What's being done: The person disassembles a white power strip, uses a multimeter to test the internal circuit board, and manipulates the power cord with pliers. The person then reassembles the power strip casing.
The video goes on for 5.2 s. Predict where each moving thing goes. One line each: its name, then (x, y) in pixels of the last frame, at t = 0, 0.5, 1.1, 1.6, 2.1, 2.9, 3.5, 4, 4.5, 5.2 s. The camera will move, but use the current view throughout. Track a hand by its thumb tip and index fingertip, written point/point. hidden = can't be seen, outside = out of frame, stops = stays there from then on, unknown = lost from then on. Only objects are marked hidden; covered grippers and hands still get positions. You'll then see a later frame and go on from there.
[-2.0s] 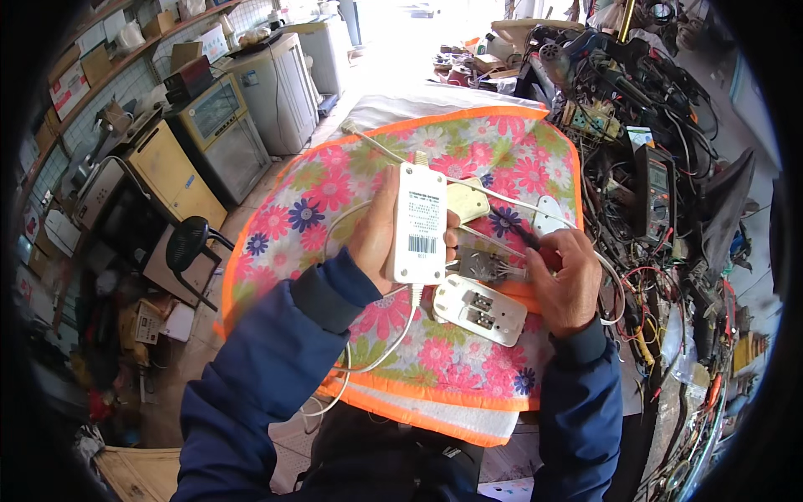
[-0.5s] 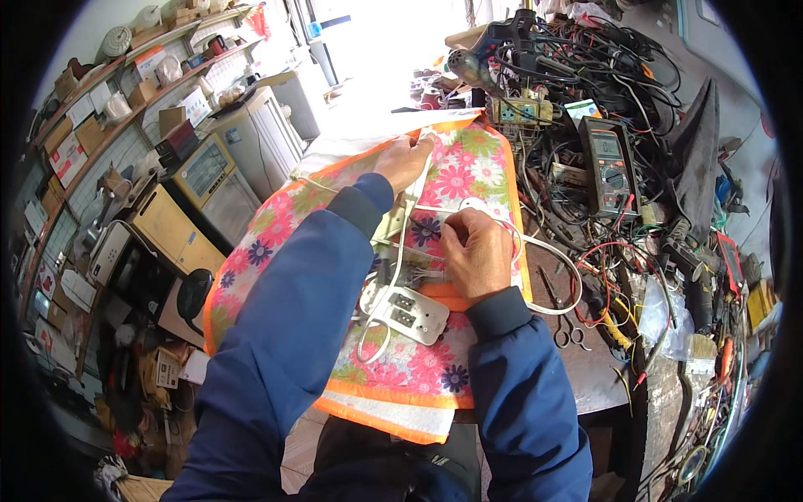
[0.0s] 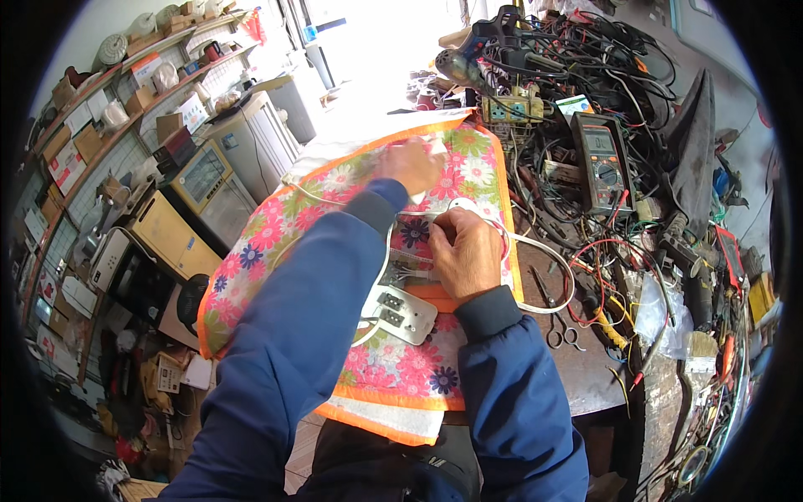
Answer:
white controller casing with barcode and green circuit board: (430, 161) (395, 165) (332, 205) (322, 215) (309, 213) (319, 218) (320, 217) (343, 210) (355, 217) (386, 214)
red-handled screwdriver: hidden hidden (448, 247) (449, 217) (411, 247) (397, 250) (424, 242) (475, 221) (482, 225) (482, 225)
left hand: (441, 159)/(414, 153) (381, 128)/(414, 140) (294, 169)/(344, 172) (278, 185)/(334, 184) (264, 184)/(319, 177) (283, 187)/(329, 190) (282, 186)/(329, 188) (311, 179)/(346, 181) (325, 189)/(357, 188) (308, 190)/(352, 188)
right hand: (437, 229)/(440, 228) (434, 229)/(435, 228) (472, 213)/(476, 216) (469, 222)/(474, 215) (430, 240)/(438, 241) (399, 248)/(413, 221) (433, 257)/(436, 244) (455, 225)/(475, 218) (350, 240)/(362, 231) (395, 221)/(379, 223)

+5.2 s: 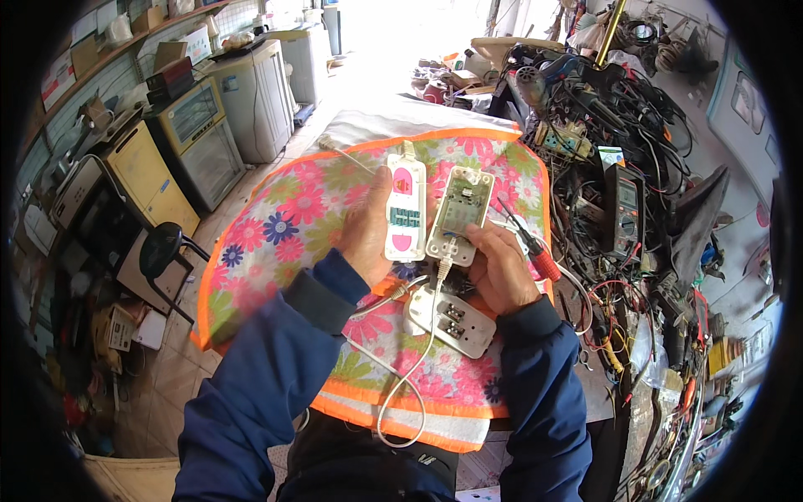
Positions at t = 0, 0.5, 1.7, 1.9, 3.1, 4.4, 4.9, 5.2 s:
white controller cover with pink panel: (405, 208) (397, 210) (401, 214) (401, 215) (400, 216) (395, 215) (377, 222) (381, 229)
left hand: (381, 167)/(422, 177) (371, 163)/(413, 177) (378, 166)/(420, 179) (379, 166)/(422, 179) (378, 168)/(420, 180) (374, 168)/(412, 179) (376, 183)/(385, 189) (379, 192)/(376, 190)

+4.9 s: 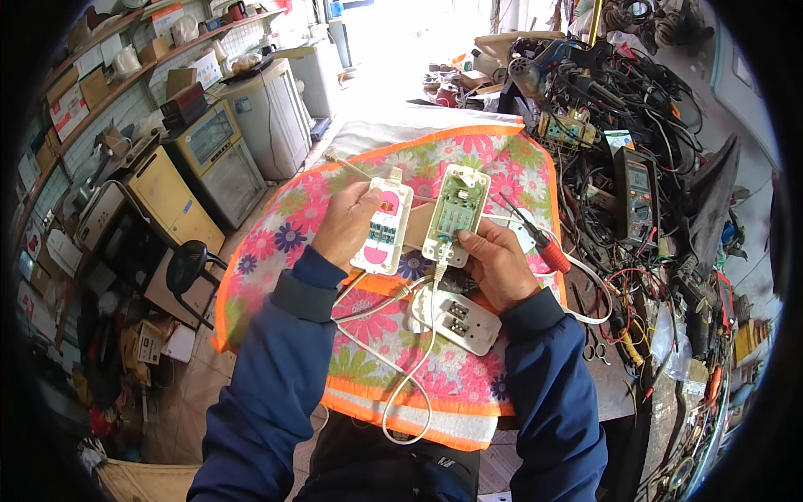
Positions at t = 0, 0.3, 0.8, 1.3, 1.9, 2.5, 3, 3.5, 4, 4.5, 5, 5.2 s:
white controller casing with barcode and green circuit board: (457, 216) (458, 215) (456, 216) (456, 214) (461, 221) (466, 227) (469, 231) (461, 226) stops
white controller cover with pink panel: (383, 226) (387, 233) (391, 240) (381, 256) stops
left hand: (377, 189)/(388, 194) (381, 198)/(380, 196) (391, 212)/(386, 199) (418, 220)/(412, 188) (434, 243)/(437, 203) (431, 246)/(441, 207) (438, 253)/(443, 211) (433, 245)/(436, 208) (432, 244)/(435, 208) (439, 245)/(438, 209) (445, 241)/(445, 216) (447, 243)/(449, 218)
right hand: (462, 234)/(442, 220) (464, 233)/(445, 221) (463, 232)/(445, 222) (462, 232)/(444, 223) (458, 231)/(448, 218) (454, 237)/(450, 218) (457, 234)/(451, 219) (466, 238)/(451, 217) (479, 222)/(455, 214) (480, 221)/(457, 214) (480, 220)/(461, 217) (474, 222)/(459, 220)

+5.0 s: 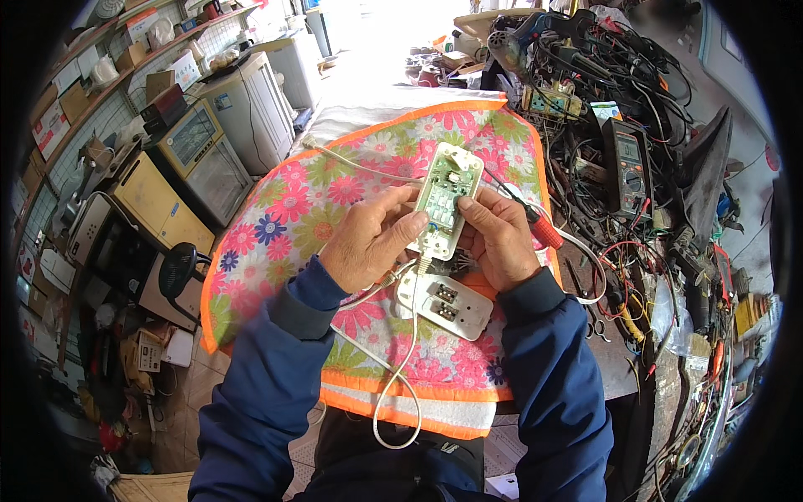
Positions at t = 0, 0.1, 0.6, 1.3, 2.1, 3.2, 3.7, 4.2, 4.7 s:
white controller casing with barcode and green circuit board: (445, 201) (441, 201) (413, 222) (388, 239) (384, 277) (375, 327) stops
dark metal scissors: (590, 311) (590, 311) (590, 311) hidden hidden (596, 311) (589, 303) (597, 307) (565, 326)
white power cord with ribbed end: (591, 255) (591, 255) (591, 255) (591, 255) (596, 289) (541, 272) (543, 241) (542, 250) (543, 267)
small dark circuit board: (446, 263) (446, 263) (446, 263) (446, 263) (449, 255) (432, 260) (450, 276) (455, 291) (455, 303)
left hand: (428, 221)/(427, 196) (430, 223)/(431, 197) (422, 213)/(427, 202) (399, 215)/(407, 196) (385, 267)/(397, 225) (452, 256)/(448, 241) (453, 255)/(458, 244) (461, 274)/(460, 264) (463, 284)/(460, 274)
right hand: (464, 197)/(445, 195) (458, 200)/(442, 199) (433, 226)/(425, 222) (531, 176)/(523, 183) (502, 258)/(502, 243) (593, 324)/(608, 318) (604, 323)/(607, 320) (607, 331)/(615, 319) (588, 343)/(590, 325)

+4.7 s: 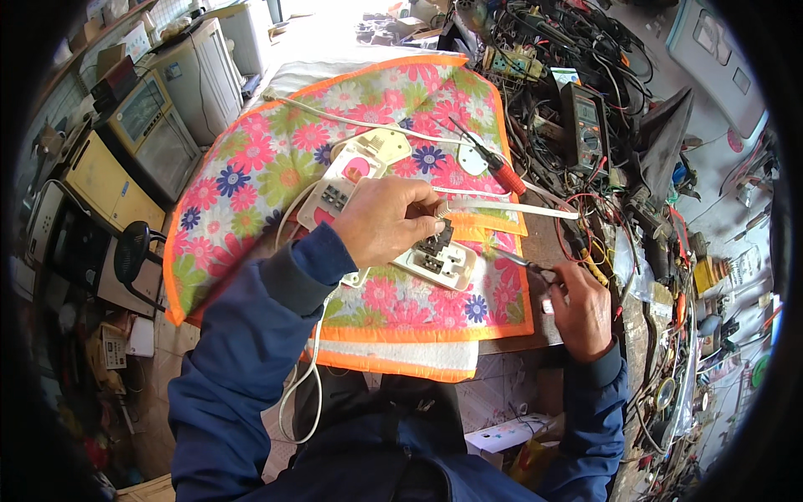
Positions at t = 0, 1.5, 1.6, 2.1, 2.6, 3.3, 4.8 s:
dark metal scissors: (534, 269) (476, 280) (483, 281) (486, 277) (485, 278) (487, 267) (486, 264)
left hand: (435, 226)/(431, 217) (449, 222)/(438, 211) (451, 221)/(441, 212) (456, 220)/(446, 211) (457, 221)/(447, 212) (449, 216)/(437, 211) (449, 216)/(436, 211)
right hand: (558, 285)/(559, 267) (512, 317)/(519, 303) (515, 319)/(520, 303) (513, 316)/(520, 306) (511, 314)/(518, 307) (520, 303)/(525, 293) (521, 299)/(527, 291)

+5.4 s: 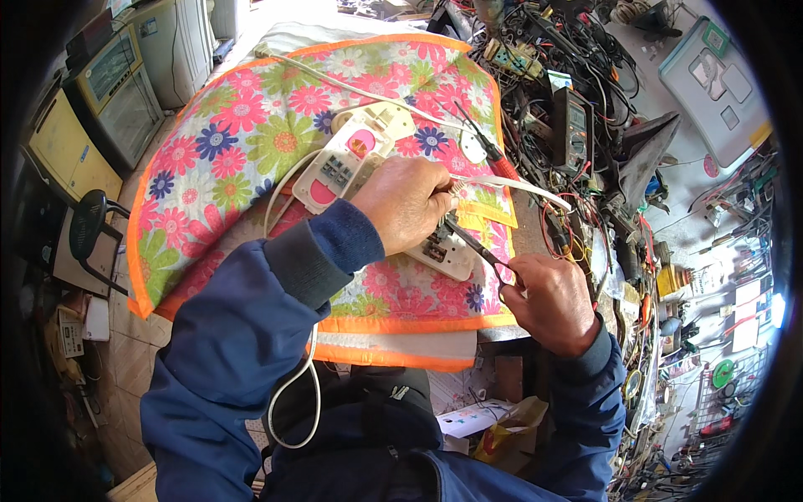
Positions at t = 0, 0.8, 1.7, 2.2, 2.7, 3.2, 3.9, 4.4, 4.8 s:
dark metal scissors: (483, 252) (472, 255) (478, 244) (473, 243) (504, 237) (527, 259) stops
white power cord with ribbed end: (516, 184) (518, 184) (520, 178) (517, 183) (511, 174) (507, 171) (498, 186) (504, 214) (502, 203)
small dark circuit board: (442, 228) (440, 227) (438, 227) (436, 227) (433, 218) (431, 221) (449, 241) (447, 235) (451, 244)
left hand: (451, 202)/(435, 196) (449, 200)/(435, 193) (445, 191)/(428, 198) (443, 184)/(431, 195) (432, 142)/(437, 147) (426, 137)/(429, 141) (424, 159)/(420, 150) (429, 192)/(421, 176) (431, 182)/(419, 165)
right hand: (510, 286)/(518, 281) (497, 293)/(510, 291) (508, 280)/(520, 273) (509, 275)/(516, 271) (516, 262)/(526, 246) (432, 269)/(445, 209) (461, 282)/(468, 224) (453, 279)/(461, 216) (444, 283)/(460, 219)

